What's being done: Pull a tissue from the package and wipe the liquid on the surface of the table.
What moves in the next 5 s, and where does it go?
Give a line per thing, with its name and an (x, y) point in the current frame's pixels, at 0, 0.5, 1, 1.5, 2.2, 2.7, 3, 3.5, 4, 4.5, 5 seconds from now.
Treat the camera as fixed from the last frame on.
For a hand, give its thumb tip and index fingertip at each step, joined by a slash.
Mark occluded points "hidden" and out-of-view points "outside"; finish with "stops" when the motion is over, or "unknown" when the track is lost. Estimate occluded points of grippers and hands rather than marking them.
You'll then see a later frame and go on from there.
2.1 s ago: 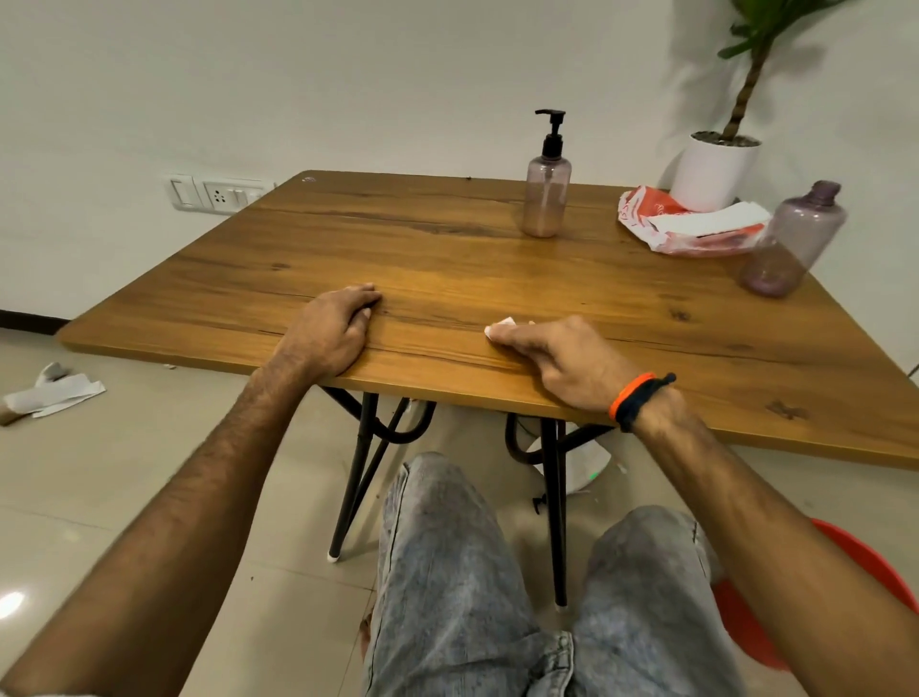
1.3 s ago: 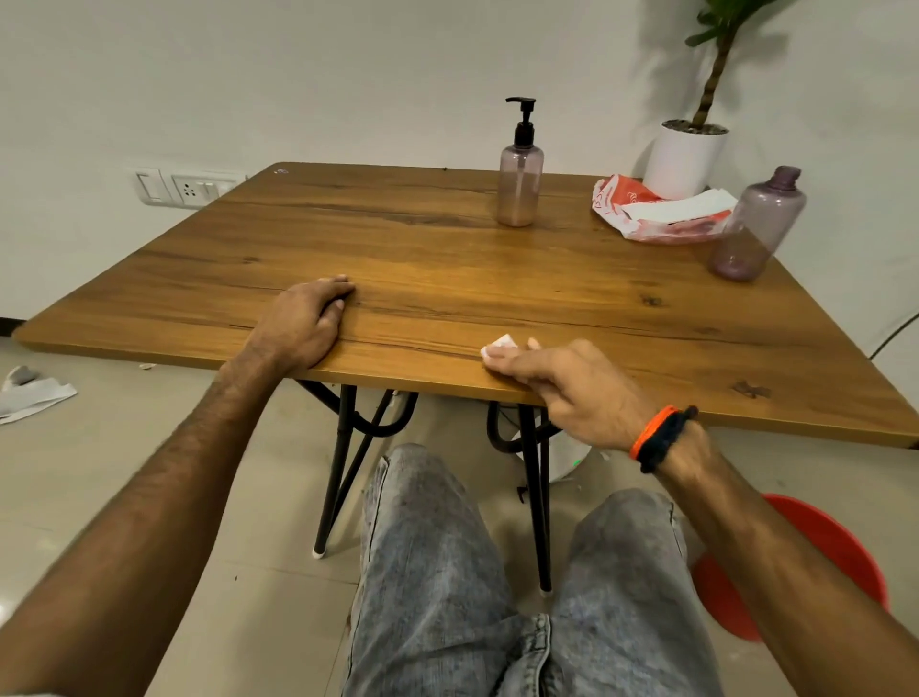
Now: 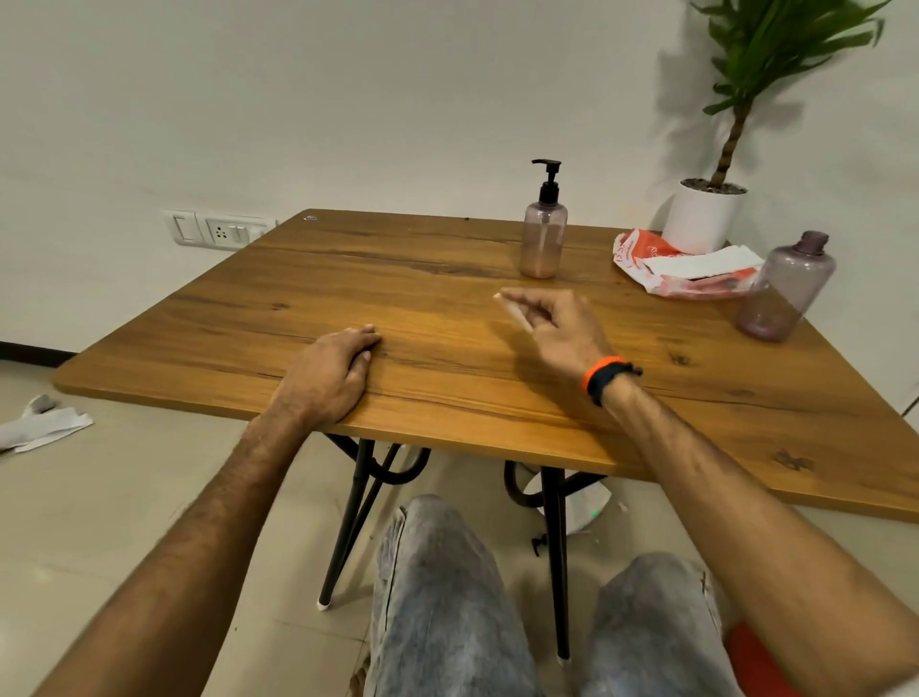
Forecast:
folded white tissue: (514, 312) (442, 352) (455, 298) (393, 384) (457, 367) (451, 408) (480, 377) (530, 356) (688, 359) (895, 366) outside
left hand: (367, 355)/(381, 334) (368, 355)/(380, 333) (367, 353)/(380, 331) (367, 355)/(379, 333) (367, 353)/(378, 330) (368, 353)/(379, 332) (369, 353)/(381, 334) (510, 336)/(500, 322) (661, 355)/(659, 341) (885, 368)/(888, 357) outside
right hand: (523, 311)/(503, 293) (464, 380)/(420, 360) (478, 306)/(454, 292) (430, 413)/(377, 399) (485, 395)/(440, 374) (464, 401)/(428, 386) (492, 370)/(473, 356) (538, 352)/(533, 328) (714, 371)/(718, 344) (901, 365)/(910, 354) outside

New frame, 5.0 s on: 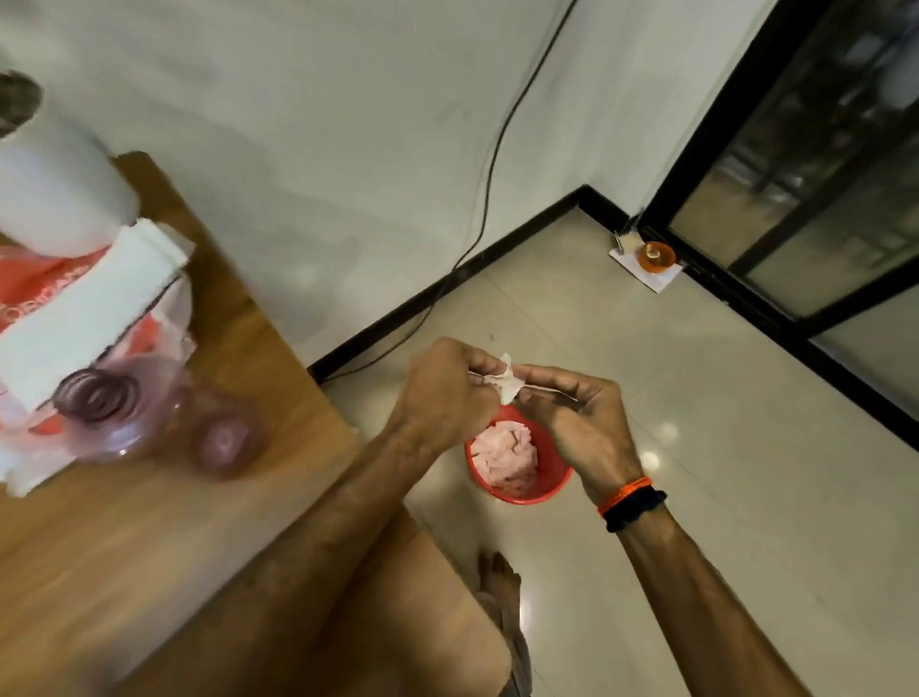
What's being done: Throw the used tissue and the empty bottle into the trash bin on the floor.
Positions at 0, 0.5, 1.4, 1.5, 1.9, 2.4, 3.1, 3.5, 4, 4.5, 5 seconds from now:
folded white tissue: (505, 382) (539, 411) (533, 420) (533, 420) hidden hidden hidden hidden hidden hidden hidden
purple plastic bottle without pump: (161, 417) (161, 417) (161, 417) (161, 417) (161, 417) (205, 420) (526, 374) (545, 412) (522, 437) (522, 437) hidden
left hand: (506, 382)/(510, 365) (533, 415)/(536, 415) (534, 417)/(525, 399) (521, 404)/(505, 371) (257, 520)/(247, 479) (123, 511)/(111, 419) (539, 381)/(513, 343) (557, 416)/(551, 393) (537, 454)/(512, 437) (537, 423)/(530, 407) (292, 444)/(269, 413)
right hand: (512, 394)/(512, 369) (543, 424)/(534, 404) (566, 427)/(563, 397) (561, 426)/(556, 395) (364, 480)/(358, 427) (201, 485)/(211, 375) (536, 379)/(556, 324) (575, 423)/(570, 390) (561, 448)/(563, 425) (560, 421)/(561, 399) (357, 428)/(362, 370)

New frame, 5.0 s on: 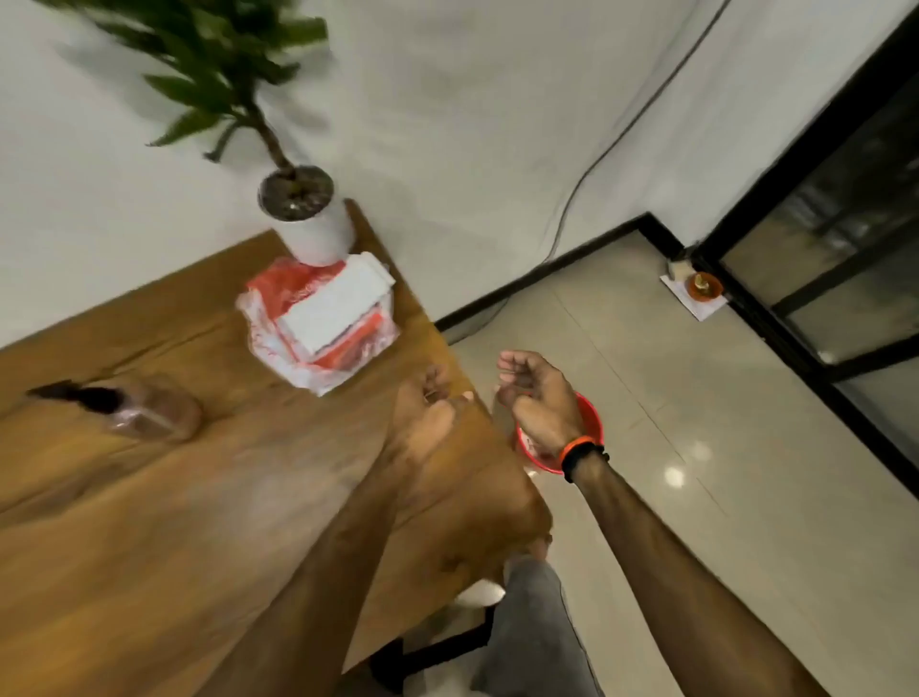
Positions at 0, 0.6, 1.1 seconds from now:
left hand: (468, 394)/(449, 377) (132, 491)/(106, 472) (124, 425)/(96, 416)
right hand: (497, 392)/(500, 363) (201, 455)/(196, 418) (137, 452)/(141, 387)

